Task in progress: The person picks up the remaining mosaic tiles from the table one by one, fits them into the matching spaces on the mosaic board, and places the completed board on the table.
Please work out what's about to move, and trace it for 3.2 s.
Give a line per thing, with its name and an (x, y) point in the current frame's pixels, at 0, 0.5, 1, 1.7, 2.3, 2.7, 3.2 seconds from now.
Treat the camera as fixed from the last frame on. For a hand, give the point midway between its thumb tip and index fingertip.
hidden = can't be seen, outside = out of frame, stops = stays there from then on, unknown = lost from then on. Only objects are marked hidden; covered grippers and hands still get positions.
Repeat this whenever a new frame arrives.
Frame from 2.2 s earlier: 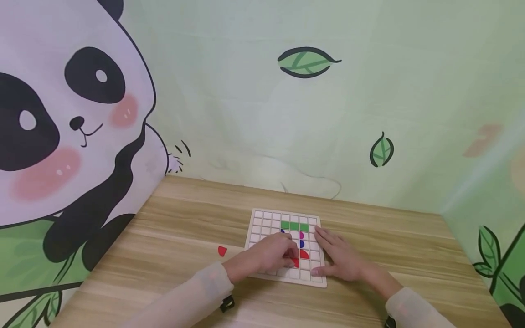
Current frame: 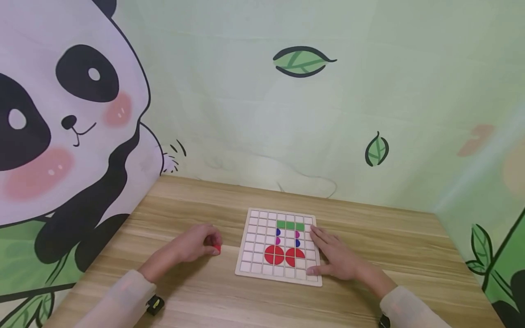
red quarter-circle mosaic tile: (218, 248) (225, 246) (261, 237) (288, 242) (297, 250) (299, 261) (300, 262)
left hand: (221, 242) (226, 240) (258, 229) (285, 234) (294, 243) (296, 248) (295, 251)

